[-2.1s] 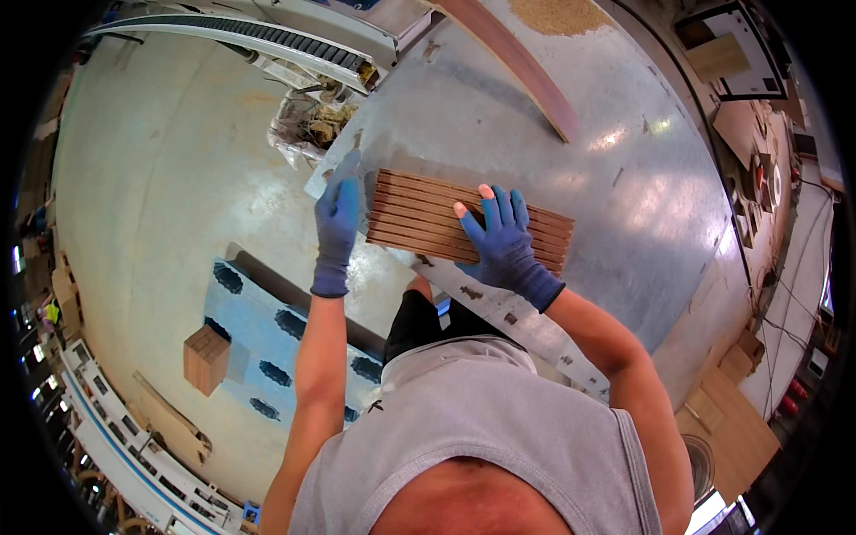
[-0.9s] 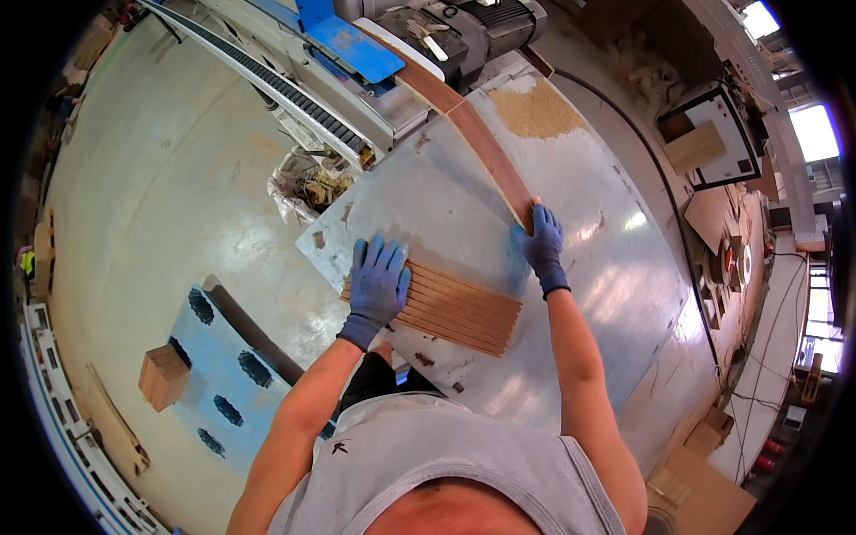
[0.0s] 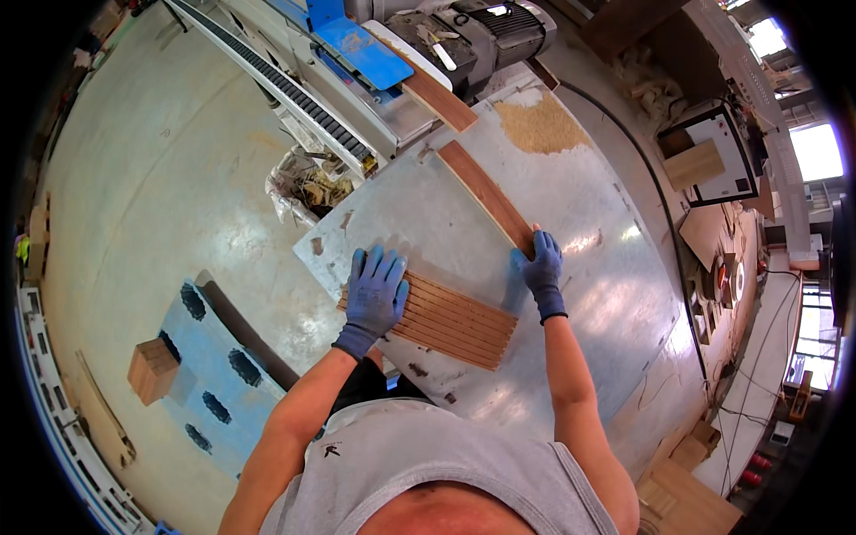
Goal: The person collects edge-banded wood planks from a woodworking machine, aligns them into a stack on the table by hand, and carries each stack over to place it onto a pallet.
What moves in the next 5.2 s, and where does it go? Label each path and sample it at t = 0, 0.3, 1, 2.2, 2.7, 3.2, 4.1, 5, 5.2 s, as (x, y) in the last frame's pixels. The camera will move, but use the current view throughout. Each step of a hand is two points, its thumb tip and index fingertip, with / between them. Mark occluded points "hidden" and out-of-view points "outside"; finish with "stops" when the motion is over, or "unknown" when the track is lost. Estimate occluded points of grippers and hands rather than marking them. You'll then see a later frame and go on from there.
stack of wood planks: (431, 316) (428, 317) (432, 314) (435, 316) (434, 316) (425, 311) (373, 292) (273, 333) (242, 342)
single reddish-brown wood plank: (487, 195) (490, 202) (500, 209) (486, 201) (487, 199) (492, 208) stops
left hand: (406, 284)/(402, 259) (404, 285)/(401, 260) (405, 283)/(400, 261) (404, 283)/(400, 257) (402, 286)/(398, 261) (405, 283)/(401, 259) (303, 301)/(320, 284) (250, 349)/(269, 324) (227, 358)/(243, 334)
right hand: (519, 251)/(536, 225) (521, 259)/(541, 240) (443, 331)/(450, 306) (515, 255)/(534, 226) (496, 276)/(521, 241) (440, 355)/(442, 302) (388, 340)/(393, 291) (284, 363)/(288, 316) (257, 372)/(259, 325)

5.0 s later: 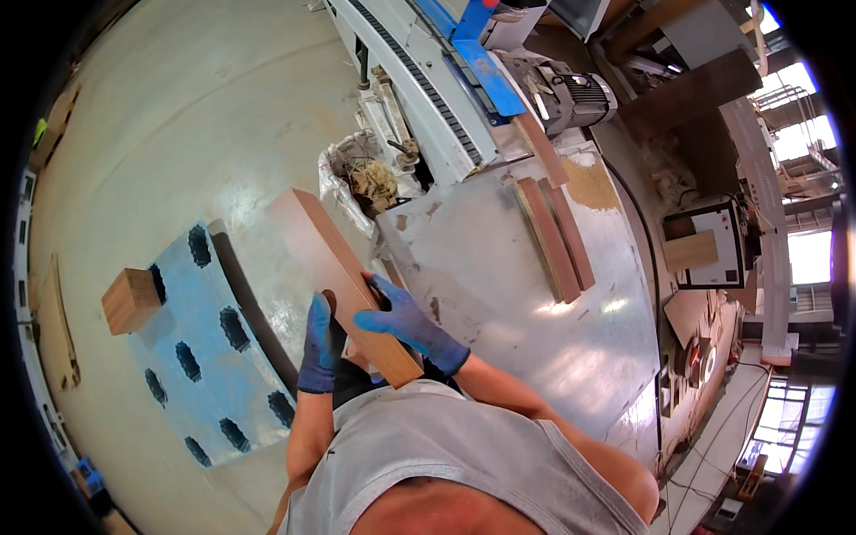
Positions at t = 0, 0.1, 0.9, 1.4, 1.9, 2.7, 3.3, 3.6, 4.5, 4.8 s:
stack of wood planks: (345, 285) (304, 285) (154, 330) (129, 347) (143, 336) (150, 331) (153, 329) (153, 327) (154, 319) (156, 314)
left hand: (315, 294)/(335, 277) (282, 296)/(301, 280) (143, 338)/(154, 321) (121, 353)/(128, 344) (140, 341)/(145, 333) (147, 333)/(152, 331) (146, 330)/(152, 330) (145, 328)/(152, 327) stops
right hand: (359, 314)/(364, 273) (318, 318)/(325, 275) (160, 336)/(165, 318) (126, 347)/(137, 333) (142, 336)/(148, 328) (151, 330)/(152, 322) (166, 310)/(174, 309) (163, 305)/(170, 308) (161, 307)/(170, 302) (166, 312)/(170, 308)

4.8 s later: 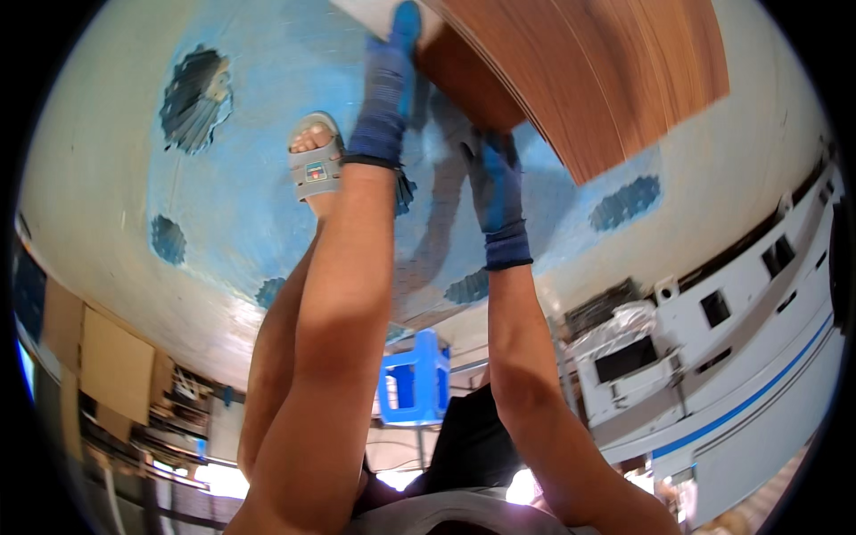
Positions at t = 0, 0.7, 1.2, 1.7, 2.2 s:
stack of wood planks: (448, 56) (371, 47) (378, 47) (373, 45) (383, 51)
left hand: (388, 12)/(398, 7) (398, 27)/outside outside/(394, 1) outside/(385, 6) outside/(393, 18)
right hand: (487, 141)/(486, 118) (452, 254)/(470, 218) (477, 274)/(498, 244) (451, 248)/(476, 215) (456, 128)/(467, 110)

